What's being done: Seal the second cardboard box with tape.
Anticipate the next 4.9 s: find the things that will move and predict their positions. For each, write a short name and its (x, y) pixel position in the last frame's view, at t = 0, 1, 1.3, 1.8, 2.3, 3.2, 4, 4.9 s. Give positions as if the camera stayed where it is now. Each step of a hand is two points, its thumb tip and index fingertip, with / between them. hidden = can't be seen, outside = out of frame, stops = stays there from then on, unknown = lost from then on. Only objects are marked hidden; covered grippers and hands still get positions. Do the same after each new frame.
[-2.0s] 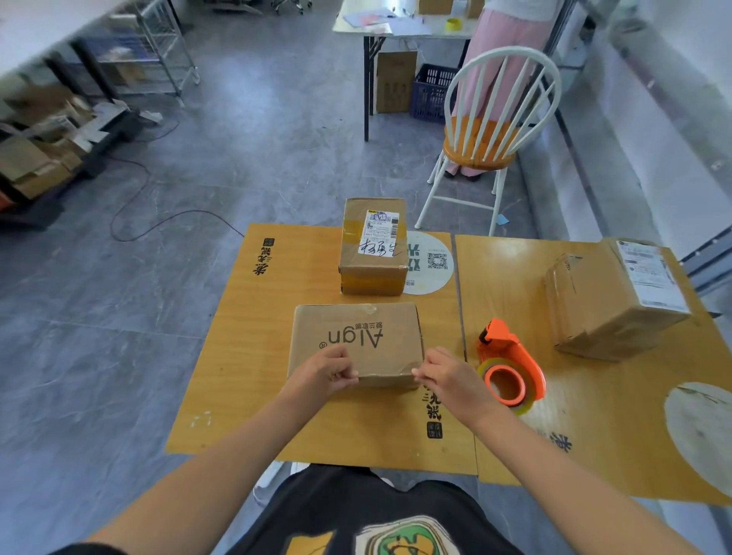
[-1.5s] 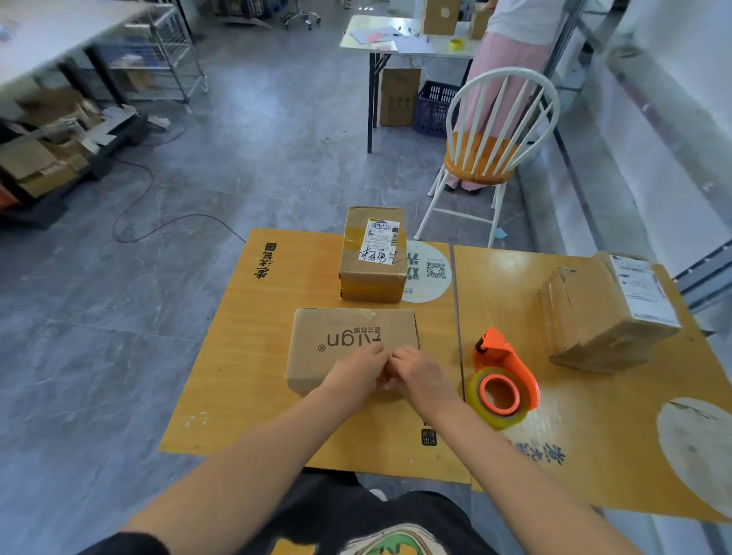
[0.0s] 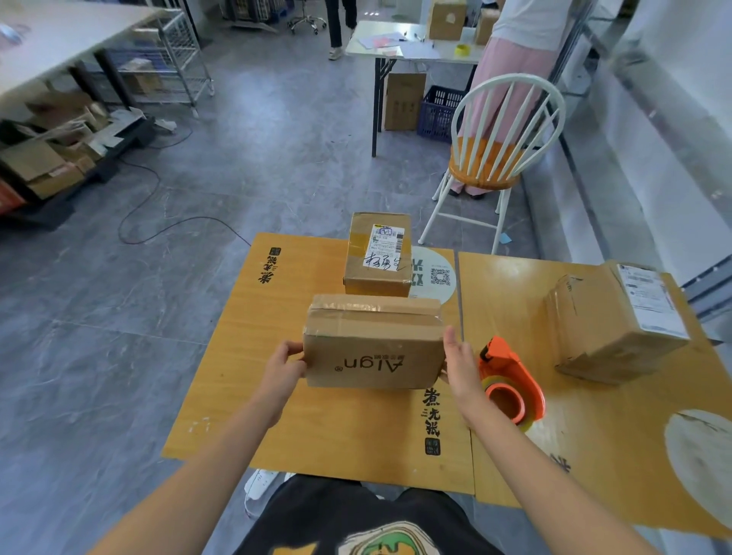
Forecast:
flat cardboard box with Align logo: (374, 342) (376, 361) (373, 372) (373, 374) (413, 389) (417, 389) (466, 249) (442, 258)
left hand: (301, 372)/(310, 356) (312, 360)/(317, 366) (312, 379)/(311, 376) (307, 389)/(318, 429) (372, 373)/(366, 371) (387, 376)/(375, 361) (439, 243)/(425, 231) (414, 257)/(414, 237)
right hand: (447, 324)/(441, 350) (424, 397)/(437, 378) (424, 390)/(431, 398) (395, 352)/(403, 327) (432, 394)/(462, 403) (450, 392)/(448, 389) (505, 248)/(498, 251) (464, 255)/(471, 253)

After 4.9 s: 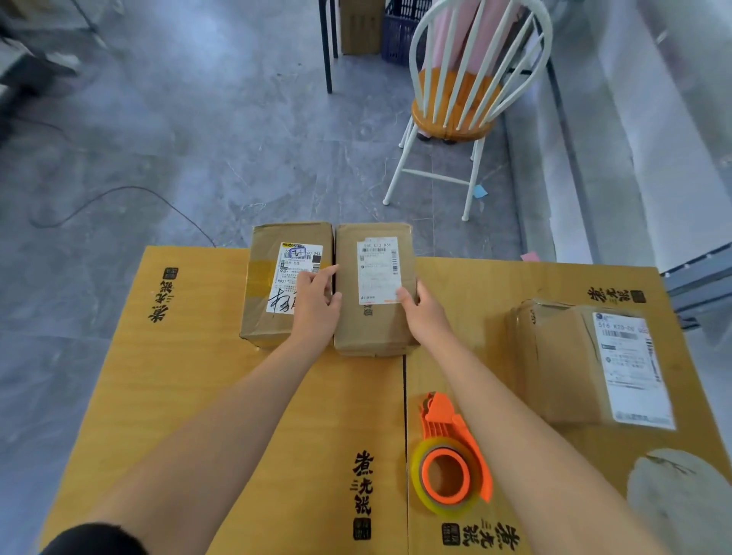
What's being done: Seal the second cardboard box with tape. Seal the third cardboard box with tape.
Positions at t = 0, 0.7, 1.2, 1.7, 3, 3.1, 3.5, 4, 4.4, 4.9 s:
small cardboard box with large white label: (612, 366) (612, 366) (599, 367) (592, 358) (400, 387) (376, 403) (335, 434) (317, 451) (319, 450) (316, 455)
orange tape dispenser with tape roll: (448, 457) (448, 457) (448, 457) (448, 457) (448, 457) (448, 457) (448, 457) (448, 457) (449, 447) (432, 452)
left hand: (336, 293)/(335, 263) (403, 348)/(414, 317) (574, 394)/(575, 342) (621, 387)/(599, 333) (369, 416)/(362, 384) (337, 431)/(334, 403) (295, 453)/(298, 428) (292, 470)/(287, 440) (296, 461)/(290, 441) (295, 463)/(282, 436)
right hand: (400, 286)/(414, 273) (477, 346)/(497, 306) (661, 373)/(671, 337) (647, 370)/(628, 354) (424, 403)/(415, 387) (394, 415)/(392, 403) (343, 445)/(352, 433) (370, 469)/(376, 448) (408, 482)/(431, 473) (390, 484)/(425, 503)

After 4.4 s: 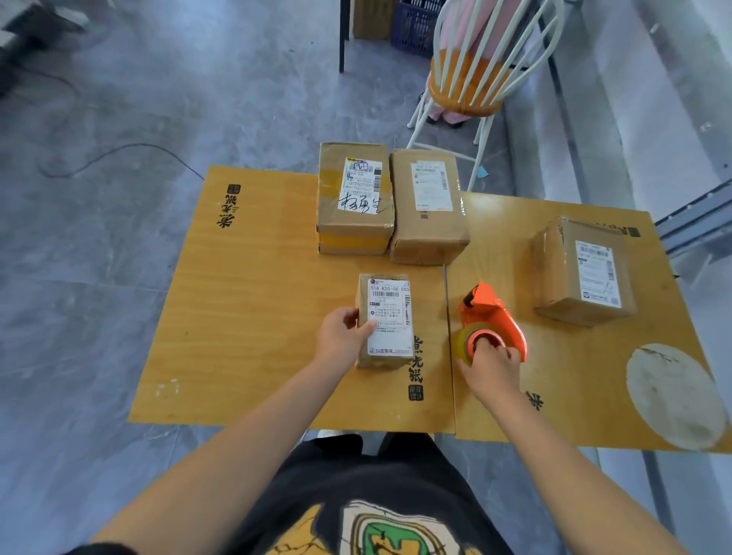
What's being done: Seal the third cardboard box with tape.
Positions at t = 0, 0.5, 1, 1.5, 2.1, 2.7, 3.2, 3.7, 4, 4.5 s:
orange tape dispenser with tape roll: (489, 327) (485, 315) (449, 290) (395, 312) (396, 317) (407, 312) (418, 329) (472, 306) (490, 260) (444, 244)
left hand: (372, 320)/(362, 312) (374, 319)/(356, 306) (397, 277)/(401, 245) (363, 293)/(349, 295) (362, 272)/(357, 277) (330, 235)/(320, 244) (300, 207)/(292, 213) (305, 210)/(298, 232) (328, 217)/(329, 240) (407, 273)/(408, 293)
right hand: (456, 354)/(474, 350) (449, 343)/(480, 352) (436, 327)/(451, 331) (397, 347)/(398, 335) (404, 306)/(412, 322) (417, 300)/(421, 329) (441, 341)/(433, 353) (514, 292)/(485, 298) (562, 248)/(493, 240) (484, 214)/(464, 231)

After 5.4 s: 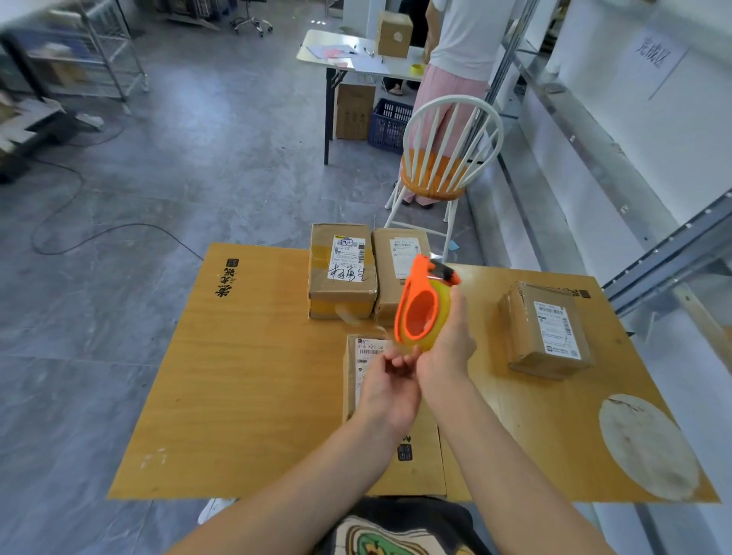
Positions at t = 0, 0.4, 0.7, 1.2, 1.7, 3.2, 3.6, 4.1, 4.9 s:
orange tape dispenser with tape roll: (424, 304) (465, 329) (490, 364) (475, 397) (468, 403) stops
left hand: (400, 350)/(391, 355) (376, 336)/(385, 340) (388, 345)/(391, 347) (398, 376)/(405, 378) (418, 387)/(428, 395) (333, 332)/(354, 342) (396, 373)/(390, 375) (361, 379)/(356, 389) (351, 375)/(348, 397)
right hand: (451, 287)/(431, 304) (480, 307)/(471, 331) (465, 360)/(481, 392) (443, 414)/(462, 434) (440, 365)/(420, 411) (407, 331)/(406, 321) (386, 314)/(386, 305) (356, 317)/(358, 314) (343, 330)/(344, 328)

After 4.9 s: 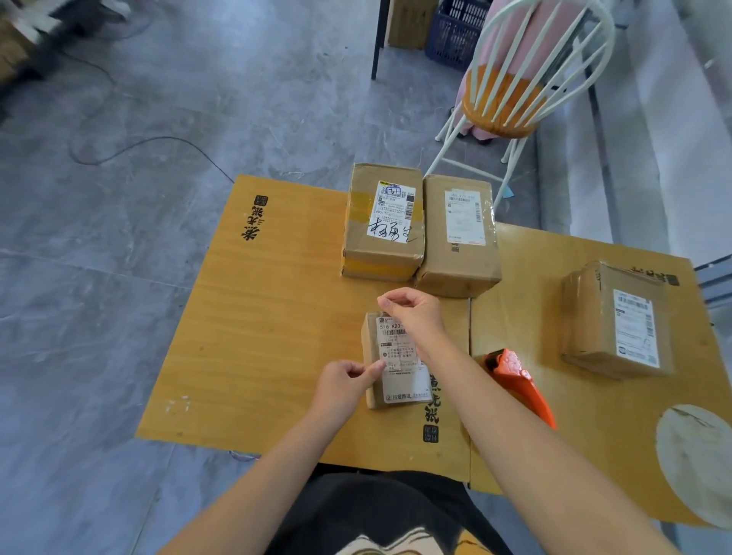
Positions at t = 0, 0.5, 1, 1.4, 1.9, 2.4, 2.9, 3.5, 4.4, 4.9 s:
small cardboard box with large white label: (397, 359) (397, 359) (397, 359) (396, 364) (400, 371) (369, 401) (367, 415) (371, 411) (370, 408) (372, 403)
left hand: (384, 359)/(378, 382) (379, 358)/(371, 387) (379, 360)/(374, 385) (381, 362)/(370, 390) (388, 364)/(371, 397) (363, 348)/(337, 368) (365, 365)/(355, 371) (379, 374)/(372, 376) (365, 365)/(358, 378) (362, 361)/(357, 375)
right hand: (379, 303)/(381, 300) (367, 304)/(367, 302) (363, 304)/(362, 308) (370, 311)/(385, 300) (373, 319)/(372, 324) (401, 370)/(416, 379) (387, 377)/(388, 375) (388, 374)/(382, 372) (406, 384)/(406, 374) (403, 373)/(392, 355)

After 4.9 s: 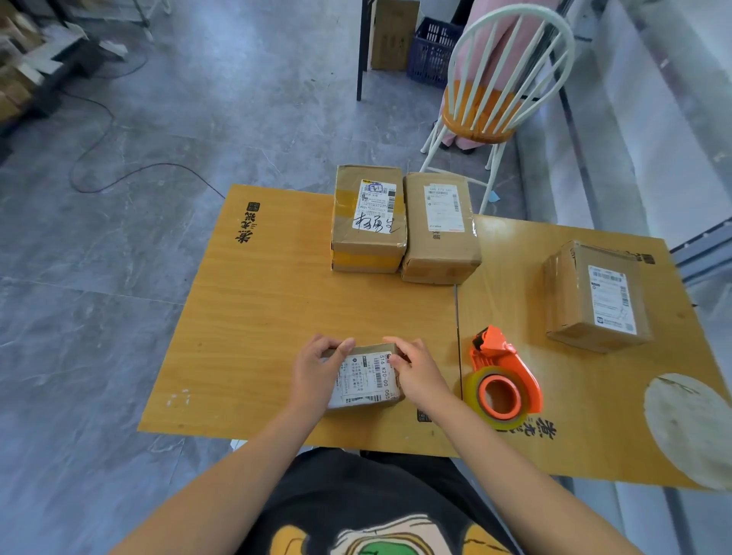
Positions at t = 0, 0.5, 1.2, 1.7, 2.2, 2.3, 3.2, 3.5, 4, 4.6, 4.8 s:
small cardboard box with large white label: (363, 377) (372, 376) (379, 358) (377, 359) (367, 364) (368, 364) (381, 381) stops
orange tape dispenser with tape roll: (501, 380) (501, 380) (503, 371) (501, 371) (501, 372) (504, 371) (428, 323) (409, 338) (399, 348) (407, 363) (423, 384)
left hand: (352, 341)/(349, 355) (353, 337)/(353, 348) (337, 343)/(351, 356) (340, 343)/(342, 337) (362, 349)/(340, 340) (363, 348)/(344, 342) (401, 320)/(379, 287) (369, 324)/(364, 307) (358, 326)/(357, 328) (348, 305)/(345, 308) (316, 284)/(310, 287)
right hand: (392, 350)/(382, 336) (456, 360)/(468, 368) (466, 392)/(483, 410) (466, 395)/(483, 413) (466, 395)/(481, 410) (470, 394)/(483, 408) (422, 363)/(435, 368) (406, 378)/(414, 378) (400, 373)/(424, 390) (410, 399)/(431, 409) (448, 455)/(443, 433)

